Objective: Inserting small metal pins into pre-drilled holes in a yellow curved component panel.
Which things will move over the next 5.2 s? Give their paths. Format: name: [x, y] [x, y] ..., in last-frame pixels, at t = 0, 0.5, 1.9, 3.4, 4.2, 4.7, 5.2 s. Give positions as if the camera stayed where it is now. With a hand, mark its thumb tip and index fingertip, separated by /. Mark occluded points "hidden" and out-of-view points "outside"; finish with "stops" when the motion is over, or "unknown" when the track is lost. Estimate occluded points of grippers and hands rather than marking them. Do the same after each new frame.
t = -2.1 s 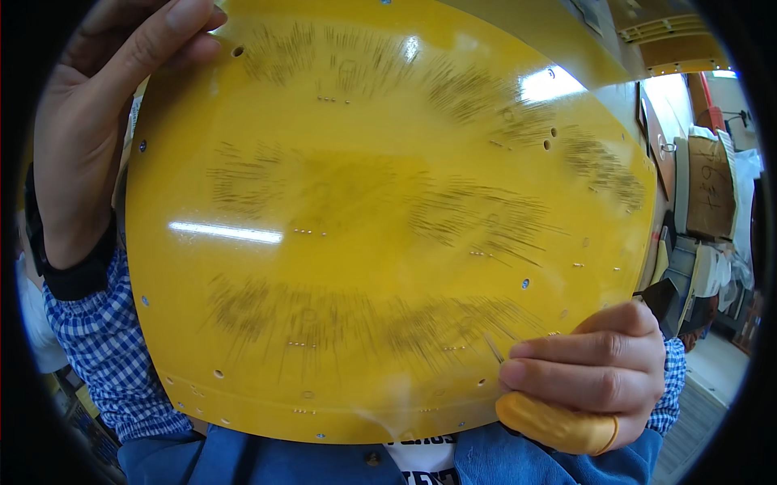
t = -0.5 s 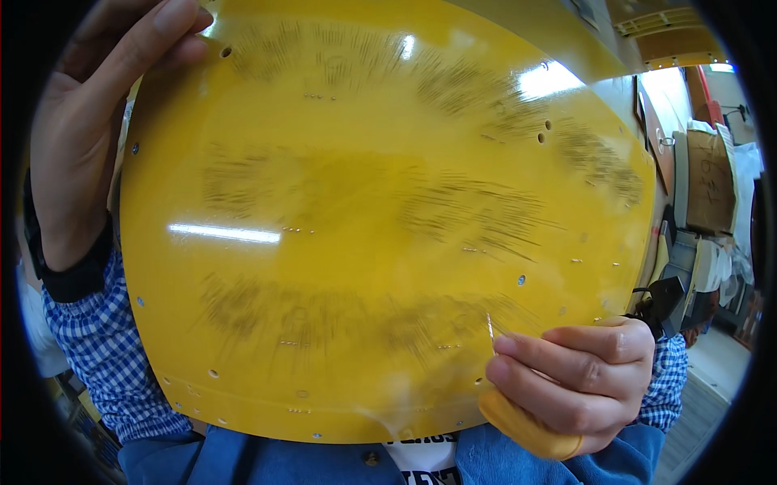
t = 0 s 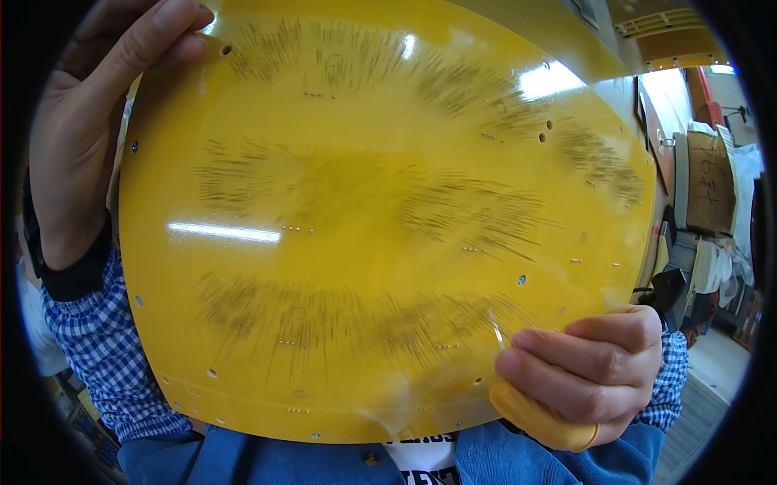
bunch of thin metal pins: [498, 333] [496, 351] [490, 350] hidden [503, 219] [454, 325] [501, 339]
left hand: [144, 42]/[170, 11] [143, 45]/[166, 14] [146, 39]/[174, 10] [157, 37]/[190, 8] [312, 208]/[455, 216] [376, 331]/[435, 199] unknown
right hand: [522, 378]/[505, 386] [520, 392]/[502, 398] [511, 394]/[497, 401] [498, 397]/[488, 400] unknown

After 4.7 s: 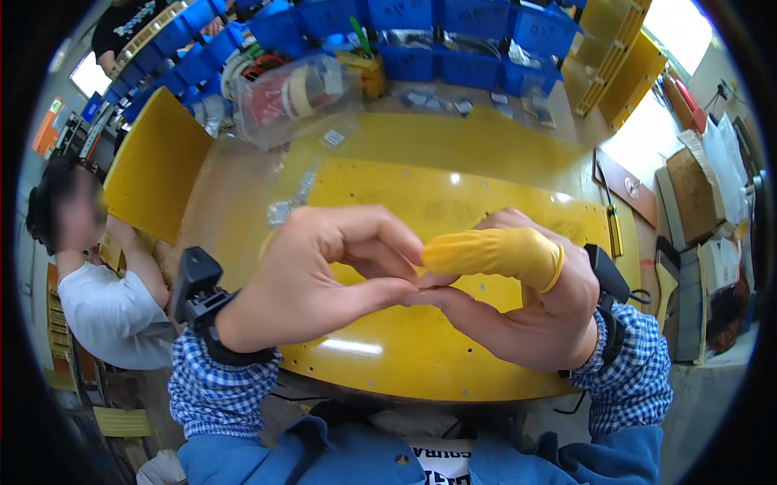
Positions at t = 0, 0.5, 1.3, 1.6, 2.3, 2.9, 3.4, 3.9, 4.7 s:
bunch of thin metal pins: [420, 281] [481, 340] [484, 329] [487, 332] [488, 324] [479, 327] [477, 341] stops
left hand: [409, 296]/[419, 264] [239, 165]/[249, 181] [256, 192]/[275, 211] [277, 206]/[293, 215] [281, 205]/[293, 214] [278, 206]/[294, 216] [274, 213]/[288, 221] [283, 213]/[296, 221] [284, 208]/[297, 216]
right hand: [442, 290]/[447, 266] [503, 370]/[495, 367] [506, 351]/[497, 350] [507, 356]/[493, 363] [500, 355]/[489, 359] [492, 360]/[481, 363] [491, 367]/[483, 370] [487, 364]/[484, 365] [488, 374]/[477, 376]

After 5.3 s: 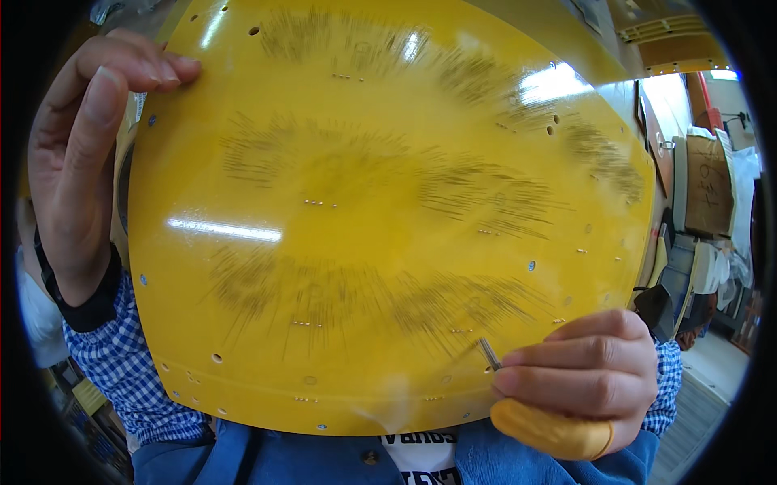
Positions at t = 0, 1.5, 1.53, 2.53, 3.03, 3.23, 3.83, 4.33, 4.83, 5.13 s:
bunch of thin metal pins: [490, 354] [485, 331] [484, 318] [488, 313] [490, 331] [490, 336] [494, 326] [505, 359] [585, 238] [593, 240]
right hand: [515, 407]/[507, 413] [471, 408]/[482, 392] [470, 406]/[482, 388] [484, 377]/[491, 376] [501, 391]/[497, 392] [510, 397]/[501, 395] [507, 398]/[503, 396] [541, 403]/[543, 406] [608, 314]/[594, 302] [633, 290]/[624, 284]

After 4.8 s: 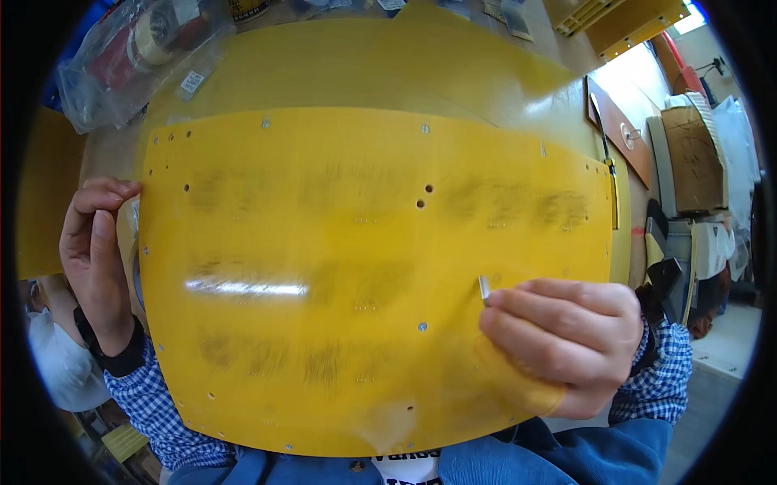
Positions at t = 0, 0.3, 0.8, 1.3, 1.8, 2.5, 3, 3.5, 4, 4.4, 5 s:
bunch of thin metal pins: [484, 289] [478, 294] [460, 267] [466, 292] [474, 304] [473, 304] [471, 278] [472, 270] [470, 292] [464, 308] [465, 319]
left hand: [109, 217]/[121, 204] [127, 239]/[120, 161] [142, 250]/[123, 156] [148, 252]/[130, 159] unknown
right hand: [514, 359]/[500, 347] [526, 340]/[512, 336] [491, 307]/[481, 322] [496, 326]/[486, 341] [497, 327]/[487, 342] [492, 339]/[491, 355] [488, 321]/[483, 332] [487, 314]/[476, 327] [485, 341]/[479, 350] [502, 376]/[488, 356] [499, 382]/[488, 359]

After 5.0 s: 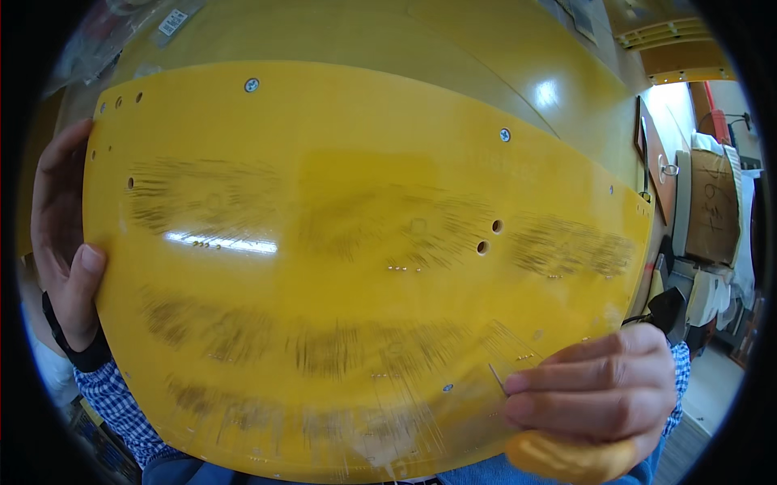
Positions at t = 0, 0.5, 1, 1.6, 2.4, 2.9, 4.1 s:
bunch of thin metal pins: [498, 378] [499, 340] [506, 329] [522, 308] [517, 331] [518, 351] [530, 344]
right hand: [522, 450]/[523, 436] [518, 397]/[507, 409] [525, 399]/[510, 409] [532, 379]/[530, 385] [530, 387]/[524, 396] [541, 396]/[526, 409] [540, 393]/[535, 402]

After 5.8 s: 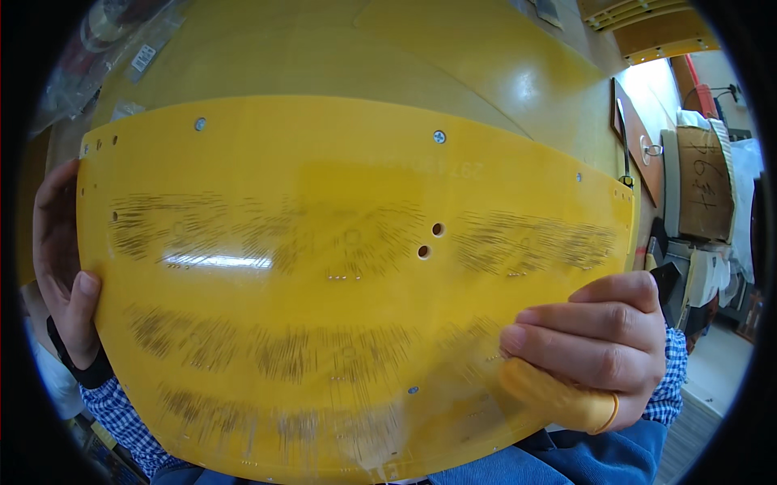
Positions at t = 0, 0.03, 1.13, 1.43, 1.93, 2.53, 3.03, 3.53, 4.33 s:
left hand: [89, 279]/[79, 162] [89, 279]/[79, 161] [99, 273]/[87, 159] [107, 251]/[80, 152] [92, 270]/[57, 211] [157, 354]/[122, 278] [162, 376]/[139, 311] [139, 361]/[115, 301] [106, 171]/[105, 155]
right hand: [510, 375]/[510, 375] [505, 370]/[507, 371] [518, 335]/[521, 330] [525, 317]/[537, 324] [564, 300]/[588, 309] [628, 341]/[641, 342] [597, 393]/[618, 326] [595, 400]/[608, 319] [718, 229]/[736, 206]

